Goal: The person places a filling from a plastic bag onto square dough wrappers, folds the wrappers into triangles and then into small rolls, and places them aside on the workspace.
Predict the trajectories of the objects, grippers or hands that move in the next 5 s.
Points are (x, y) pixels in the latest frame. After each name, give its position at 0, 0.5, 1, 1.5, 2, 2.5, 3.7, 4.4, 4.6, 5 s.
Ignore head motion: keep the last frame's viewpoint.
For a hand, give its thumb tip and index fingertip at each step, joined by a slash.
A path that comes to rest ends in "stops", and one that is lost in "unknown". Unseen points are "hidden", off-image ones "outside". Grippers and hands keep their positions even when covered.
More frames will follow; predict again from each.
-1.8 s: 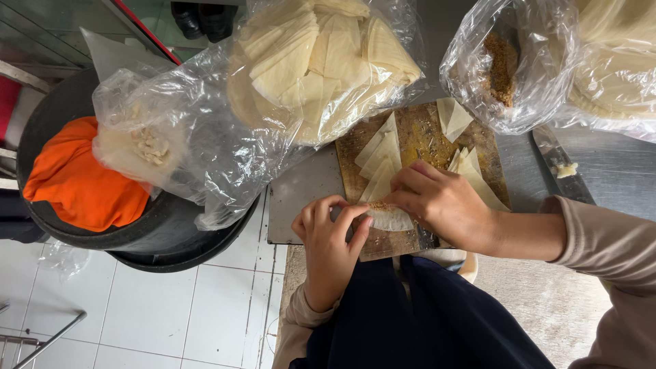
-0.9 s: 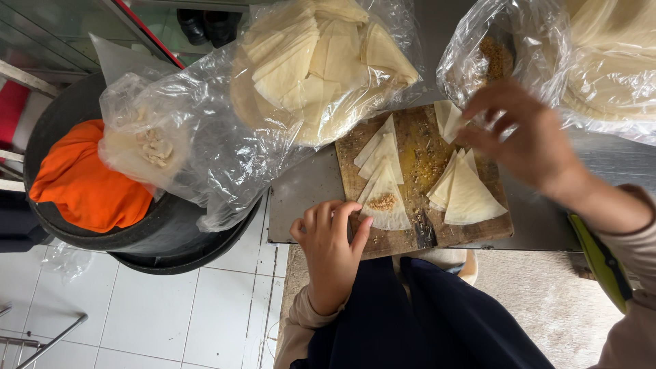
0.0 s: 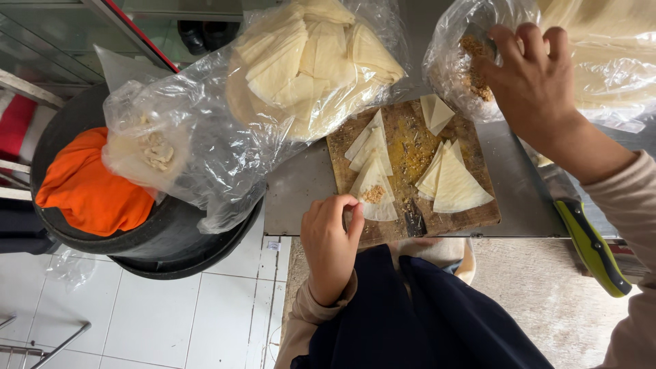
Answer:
left hand: (361, 203)/(354, 204) (358, 207)/(354, 198) (358, 208)/(350, 198) (358, 210)/(353, 207) (356, 210)/(348, 202) (361, 207)/(352, 195) (369, 224)/(363, 220) (365, 236)/(362, 223) (358, 236)/(365, 221) (367, 234)/(365, 221)
right hand: (507, 74)/(486, 67) (434, 224)/(427, 218) (400, 227)/(379, 213) (400, 221)/(372, 212) (385, 203)/(372, 187) (404, 223)/(382, 213) (387, 227)/(368, 213) (395, 242)/(375, 219) (389, 241)/(373, 218) (385, 233)/(379, 210)

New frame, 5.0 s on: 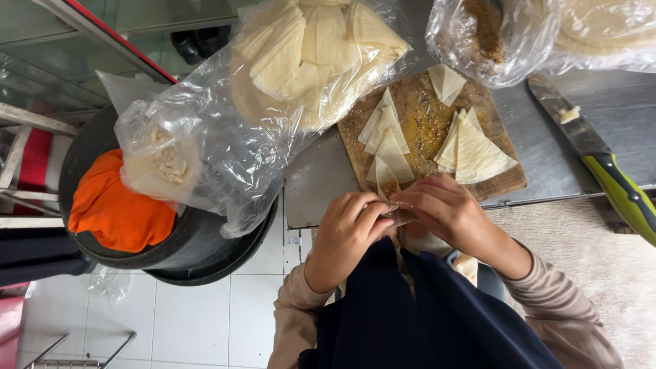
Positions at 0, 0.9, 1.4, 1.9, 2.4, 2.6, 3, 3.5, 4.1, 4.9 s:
left hand: (389, 221)/(384, 208) (393, 202)/(389, 200) (392, 204)/(390, 199) (390, 202)/(388, 196) (389, 195)/(385, 188) (388, 195)/(382, 184) (387, 193)/(381, 183) (391, 201)/(380, 187) (387, 191)/(381, 182) (389, 191)/(383, 180)
right hand: (406, 217)/(397, 195) (418, 205)/(424, 187) (411, 209)/(416, 186) (407, 207)/(404, 194) (402, 194)/(405, 184) (402, 190)/(406, 182) (401, 189)/(403, 180) (406, 198)/(402, 178) (404, 191)/(397, 178) (401, 189)/(397, 172)

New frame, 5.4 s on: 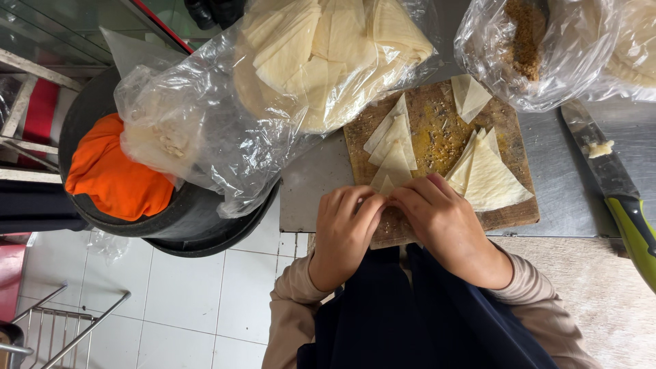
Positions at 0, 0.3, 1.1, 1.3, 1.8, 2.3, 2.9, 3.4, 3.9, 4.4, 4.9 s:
triangular dough wrapper: (387, 192) (388, 189) (387, 186) (386, 184) (385, 181) (369, 173) (326, 201) hidden hidden hidden hidden
left hand: (384, 208)/(382, 197) (387, 204)/(382, 194) (384, 192)/(377, 182) (384, 195)/(380, 183) (384, 191)/(378, 174) (366, 182)/(355, 173) (357, 210)/(352, 196) (379, 209)/(375, 205) (374, 209)/(369, 201) (375, 205)/(374, 199) (380, 209)/(373, 195)
right hand: (399, 212)/(395, 196) (399, 204)/(397, 189) (395, 194)/(398, 181) (397, 188)/(397, 178) (397, 184)/(396, 173) (445, 175)/(444, 160) (566, 245)/(568, 235) (550, 59)/(544, 69) (549, 59)/(542, 64) (522, 59)/(529, 55) (388, 190)/(382, 180)

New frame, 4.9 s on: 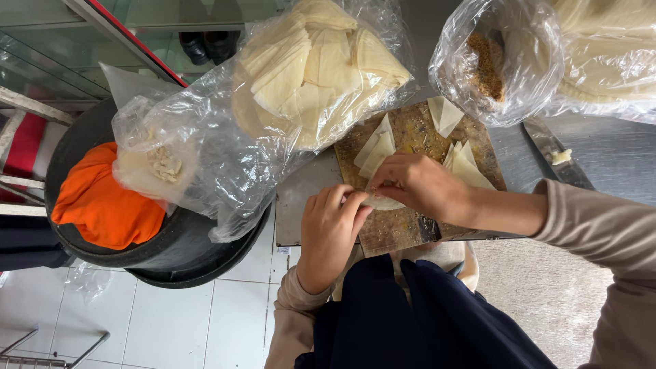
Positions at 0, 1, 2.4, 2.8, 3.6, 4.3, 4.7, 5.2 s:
left hand: (371, 210)/(364, 196) (369, 211)/(365, 199) (371, 208)/(383, 185) (372, 210)/(376, 196) (367, 204)/(361, 204) (370, 208)/(365, 206) (371, 207)/(368, 201) (388, 219)/(379, 213)
right hand: (378, 192)/(371, 183) (396, 187)/(386, 177) (394, 182)/(390, 166) (395, 183)/(392, 168) (416, 204)/(405, 187) (406, 215)/(399, 190) (415, 209)/(396, 190) (403, 217)/(390, 201)

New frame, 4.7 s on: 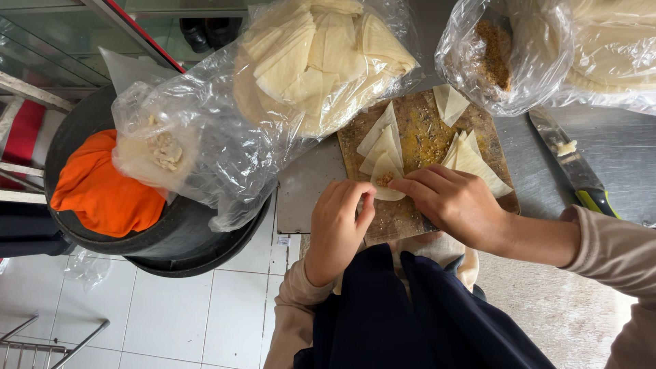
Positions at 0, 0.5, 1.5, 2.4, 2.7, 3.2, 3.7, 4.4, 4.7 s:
left hand: (371, 196)/(369, 190) (388, 208)/(379, 202) (380, 209)/(378, 197) (375, 184)/(371, 183) (378, 177)/(373, 176) (380, 176)/(375, 172) (386, 188)/(381, 178) (381, 180)/(382, 173) (385, 179)/(380, 175)
right hand: (417, 199)/(398, 179) (403, 206)/(391, 189) (402, 212)/(394, 193) (401, 179)/(397, 168) (398, 174)/(397, 162) (396, 172)/(393, 157) (397, 173)/(390, 156) (398, 177)/(396, 170) (396, 174)/(395, 165)

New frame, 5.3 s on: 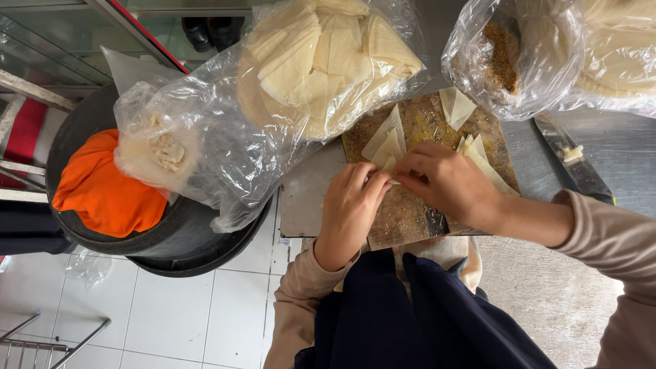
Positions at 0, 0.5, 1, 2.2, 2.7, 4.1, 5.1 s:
triangular dough wrapper: (391, 172) (391, 170) (391, 169) (385, 159) (387, 155) (383, 140) (359, 125)
left hand: (391, 186)/(385, 179) (386, 187)/(385, 176) (390, 184)/(389, 175) (381, 172)/(383, 158) (380, 173)/(381, 157) (384, 170)/(377, 166) (367, 187)/(367, 180)
right hand: (399, 181)/(397, 170) (399, 182)/(403, 173) (398, 179)/(399, 172) (395, 168)/(398, 160) (394, 163)/(398, 155) (395, 139)/(400, 129) (371, 128)/(373, 121)

